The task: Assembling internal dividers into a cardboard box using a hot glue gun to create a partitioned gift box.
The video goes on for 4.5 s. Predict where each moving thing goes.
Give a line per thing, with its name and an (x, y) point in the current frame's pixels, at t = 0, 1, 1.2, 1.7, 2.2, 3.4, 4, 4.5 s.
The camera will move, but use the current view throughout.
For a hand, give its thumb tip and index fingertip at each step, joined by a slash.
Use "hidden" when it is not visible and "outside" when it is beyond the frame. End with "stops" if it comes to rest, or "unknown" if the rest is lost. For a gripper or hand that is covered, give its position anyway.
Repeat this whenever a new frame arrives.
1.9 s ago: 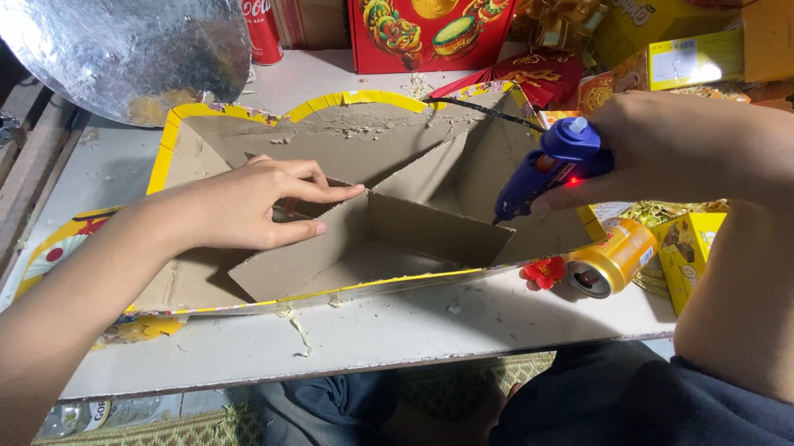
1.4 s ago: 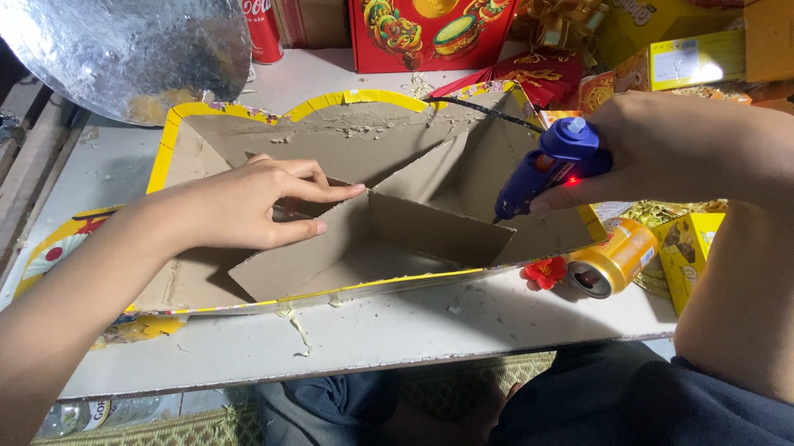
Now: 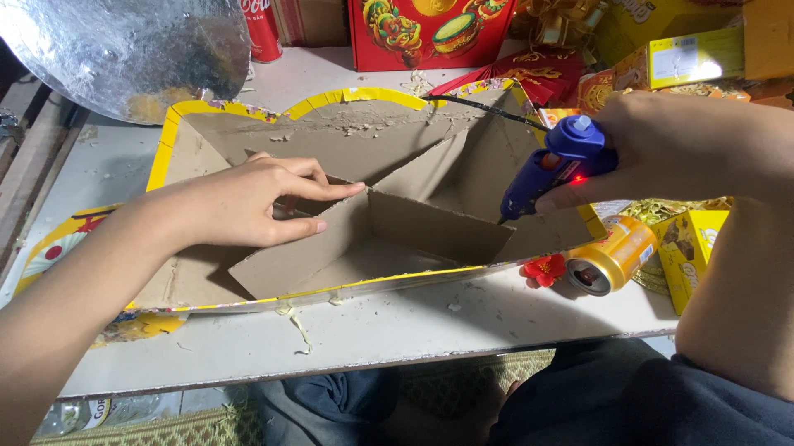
blue hot glue gun: (560, 161) (569, 163) (569, 163) (570, 164) (574, 163) (579, 164) (573, 169) (563, 166)
right hand: (562, 208)/(602, 183) (577, 211)/(607, 182) (576, 212)/(607, 186) (574, 213)/(610, 186) (586, 207)/(617, 174) (589, 209)/(619, 165) (575, 219)/(621, 168) (568, 215)/(611, 184)

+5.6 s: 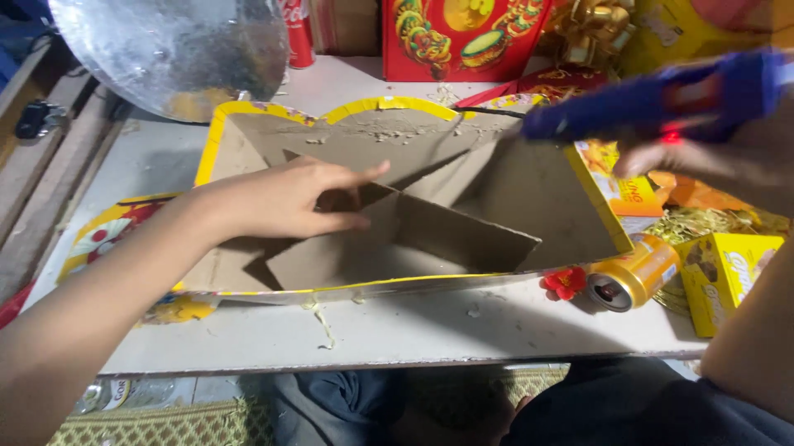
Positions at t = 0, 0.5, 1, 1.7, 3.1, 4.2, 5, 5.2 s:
blue hot glue gun: (670, 102) (728, 59) (778, 23) (354, 126) (356, 153) (351, 163) stops
yellow-trimmed cardboard box with dividers: (402, 204) (411, 197) (424, 218) (430, 249) (435, 239) stops
left hand: (356, 222)/(367, 201) (266, 136)/(242, 76) (250, 202)/(203, 140) (279, 201)/(271, 181) (291, 231)/(285, 223) (289, 231)/(291, 225) stops

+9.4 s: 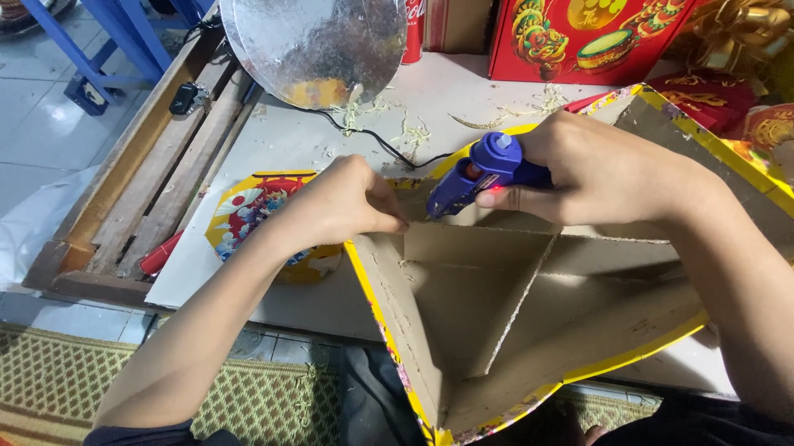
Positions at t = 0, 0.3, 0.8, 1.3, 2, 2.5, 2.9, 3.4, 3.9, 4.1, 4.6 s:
blue hot glue gun: (484, 172) (484, 173) (488, 169) (488, 173) (486, 173) (491, 168) (492, 170) (494, 163) (499, 167) stops
right hand: (498, 208)/(531, 204) (500, 211)/(538, 202) (501, 205)/(545, 201) (501, 208)/(540, 203) (500, 204)/(523, 201) (508, 204)/(522, 197) (507, 203)/(541, 200) (508, 198)/(519, 195) (511, 200)/(538, 196) stops

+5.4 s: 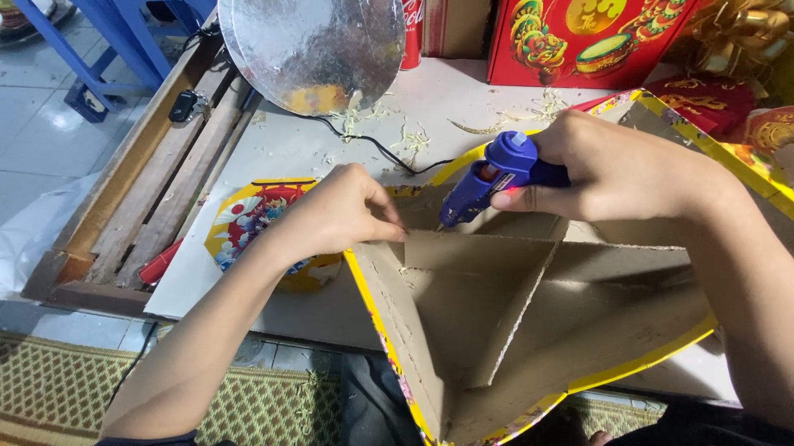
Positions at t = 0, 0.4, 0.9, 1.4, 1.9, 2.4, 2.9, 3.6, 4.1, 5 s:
blue hot glue gun: (496, 176) (495, 173) (543, 143) (514, 180) (514, 179) (515, 180) (513, 181) (511, 182) (515, 181) (527, 177)
yellow-trimmed cardboard box with dividers: (547, 261) (546, 260) (532, 256) (542, 264) stops
right hand: (511, 207)/(541, 204) (517, 203)/(542, 200) (553, 188)/(566, 194) (521, 218)/(576, 216) (523, 210)/(552, 212) (524, 210)/(549, 212) (523, 210)/(560, 213) (518, 211)/(552, 215) (523, 210)/(564, 218) (538, 208)/(561, 212)

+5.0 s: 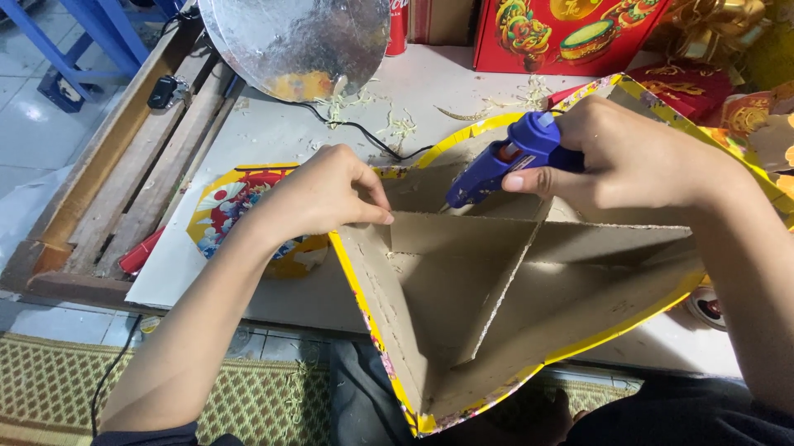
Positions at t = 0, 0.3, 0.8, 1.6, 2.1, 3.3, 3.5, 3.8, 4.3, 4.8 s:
blue hot glue gun: (511, 157) (510, 158) (507, 161) (511, 158) (510, 159) (515, 151) (525, 146) (514, 159) (512, 159) (520, 155)
right hand: (522, 188)/(545, 192) (518, 189)/(555, 195) (517, 192)/(543, 195) (523, 191)/(543, 192) (520, 192)/(536, 193) (526, 184)/(567, 190) (532, 183)/(579, 185) (525, 190)/(579, 194) (522, 190)/(562, 194) (531, 188)/(565, 194)

